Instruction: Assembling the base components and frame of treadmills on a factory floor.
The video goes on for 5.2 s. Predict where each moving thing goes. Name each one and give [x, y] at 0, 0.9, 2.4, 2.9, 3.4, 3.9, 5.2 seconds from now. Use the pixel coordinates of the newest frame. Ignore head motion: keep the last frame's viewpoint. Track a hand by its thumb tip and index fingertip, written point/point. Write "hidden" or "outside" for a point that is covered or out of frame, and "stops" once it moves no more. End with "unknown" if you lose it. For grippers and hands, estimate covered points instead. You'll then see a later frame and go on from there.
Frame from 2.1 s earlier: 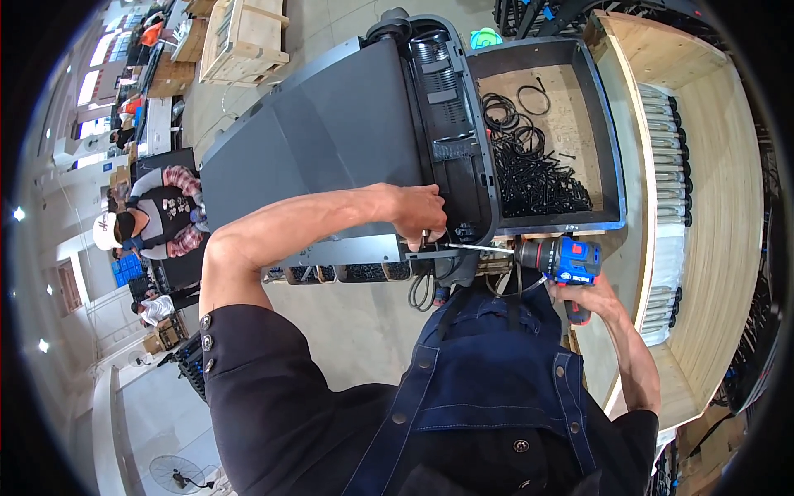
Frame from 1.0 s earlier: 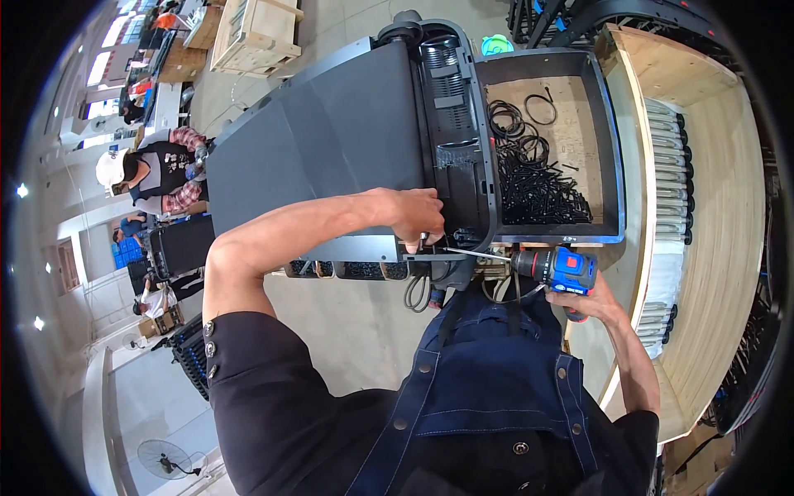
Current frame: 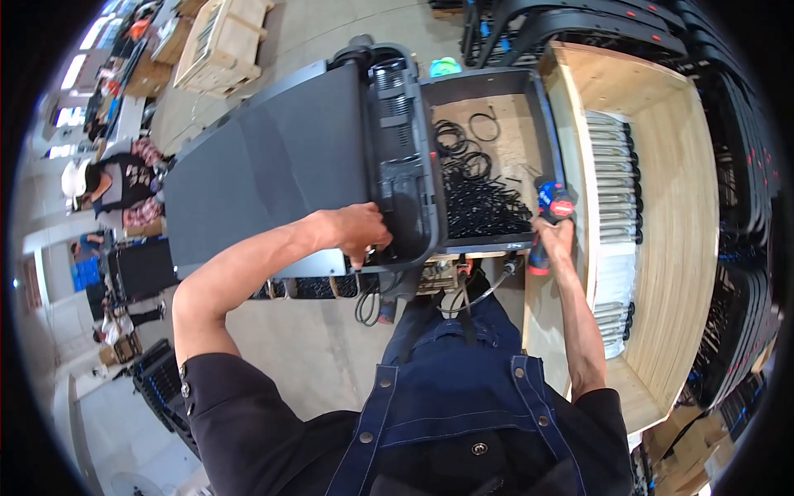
blue cordless drill with long bit: [552, 211] [547, 211] [547, 211] [547, 211] [553, 203] [508, 295] [499, 270]
right hand: [535, 220]/[539, 221] [374, 259]/[358, 269] [402, 262]/[400, 257] [396, 267]/[393, 256] [541, 217]/[559, 213] [492, 320]/[502, 295] [492, 291]/[494, 265]

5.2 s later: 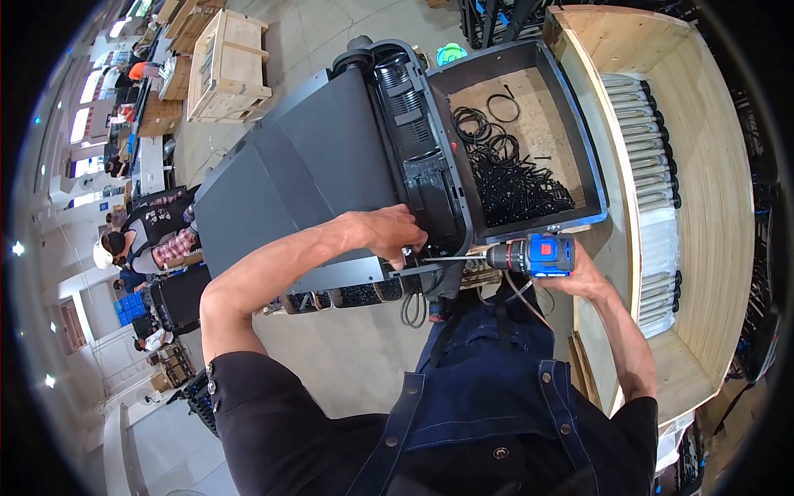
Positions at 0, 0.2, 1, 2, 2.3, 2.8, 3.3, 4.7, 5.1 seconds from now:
blue cordless drill with long bit: [542, 257] [539, 245] [543, 238] [535, 233] [538, 233] [584, 209] [593, 180] [596, 188] [596, 188]
black treadmill base: [325, 184] [325, 184] [325, 184] [325, 184] [325, 184] [325, 184] [325, 184] [278, 211] [235, 277]
left hand: [397, 266]/[410, 252] [394, 268]/[412, 251] [406, 267]/[422, 251] [342, 244]/[327, 232] [339, 243]/[324, 232] [347, 239]/[330, 228] [345, 241]/[330, 229] [267, 284]/[254, 273] [188, 335]/[173, 331]
right hand: [537, 280]/[537, 252] [534, 276]/[533, 247] [537, 272]/[534, 252] [535, 263]/[523, 248] [534, 263]/[522, 250] [581, 235]/[569, 208] [581, 192]/[587, 190] [338, 264]/[340, 259] [251, 380]/[252, 343]

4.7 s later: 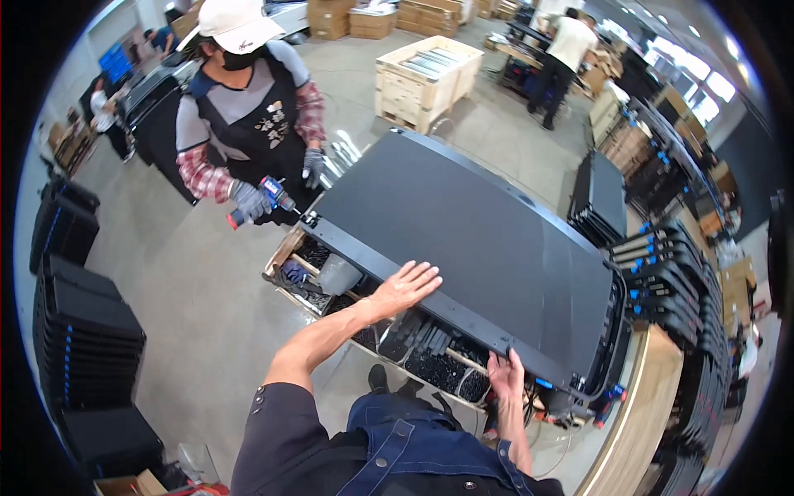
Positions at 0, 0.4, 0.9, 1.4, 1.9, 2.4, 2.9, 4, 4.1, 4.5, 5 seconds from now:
black treadmill base: [465, 254] [498, 283] [544, 249] [521, 300] [511, 288] [510, 269] [491, 265] [518, 289] stops
blue cordless drill with short bit: [501, 419] [501, 419] [501, 419] hidden hidden hidden hidden [504, 398] [509, 400] [542, 414] [549, 409]
left hand: [417, 295]/[440, 279] [466, 270]/[494, 246] [560, 93]/[551, 74] [507, 173]/[491, 173] [420, 253]/[416, 236] [408, 265]/[409, 255] [417, 267]/[417, 264] [460, 397]/[464, 389] [452, 400]/[458, 393] [452, 394]/[453, 392] [460, 397]/[462, 389]
right hand: [514, 351]/[508, 347] [622, 399]/[608, 375] [553, 321]/[552, 307] [528, 381]/[524, 367] [519, 373]/[510, 363] [522, 363]/[516, 353] [495, 368]/[494, 371] [480, 415]/[506, 406] [488, 421]/[508, 406] [519, 446]/[515, 429] [525, 435]/[527, 426]

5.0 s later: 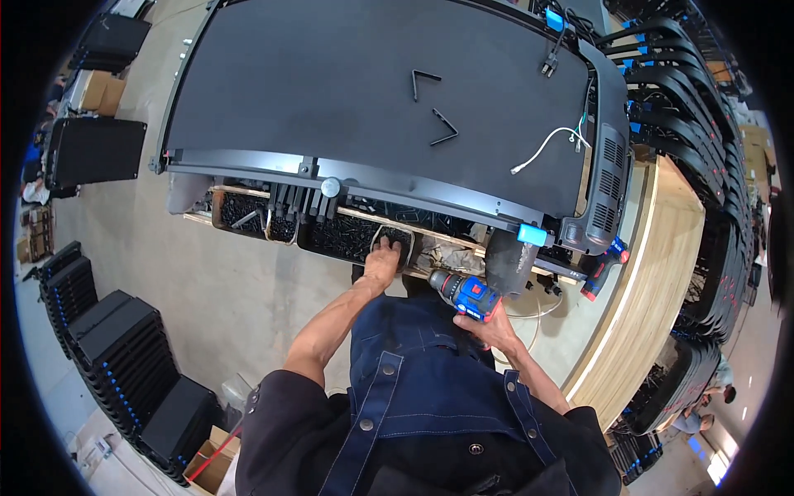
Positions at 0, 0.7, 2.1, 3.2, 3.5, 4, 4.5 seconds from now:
blue cordless drill with short bit: [469, 296] [466, 285] [519, 253] [519, 241] [537, 237] [559, 261] [563, 272]
black L-shaped bracket: [448, 128] [448, 128] [448, 128] [448, 128] [444, 131] [470, 186] [499, 204]
small black screw: hidden [397, 253] [434, 212] [451, 184] [483, 170] [518, 189] [523, 205]
left hand: [392, 260]/[393, 248] [388, 243]/[394, 247] [425, 213]/[433, 205] [451, 181]/[460, 172] [440, 127]/[427, 134] [465, 173]/[459, 164] [482, 200]/[479, 200]
right hand: [457, 323]/[464, 307] [454, 312]/[456, 290] [492, 291]/[493, 255] [490, 275]/[490, 241] [507, 263]/[511, 234] [530, 281]/[538, 249] [537, 289]/[545, 260]

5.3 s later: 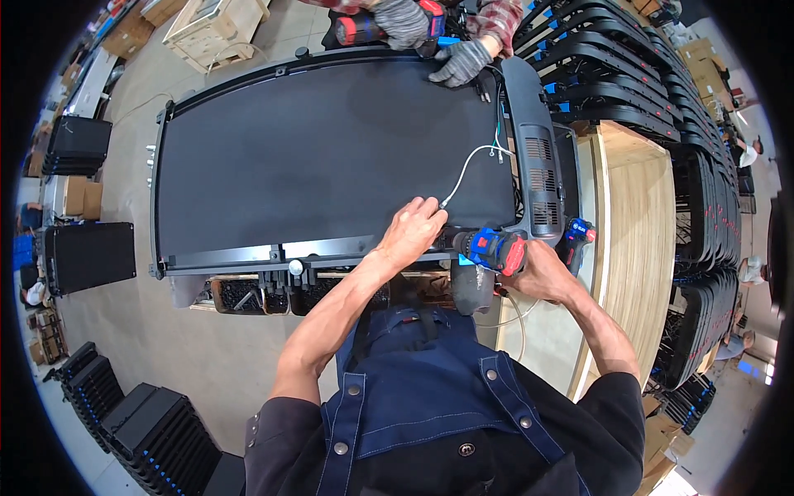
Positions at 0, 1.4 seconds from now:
blue cordless drill with short bit: [491, 250] [505, 271]
left hand: [436, 228]/[435, 222] [383, 297]/[382, 291]
right hand: [508, 276]/[511, 266] [522, 292]/[511, 262]

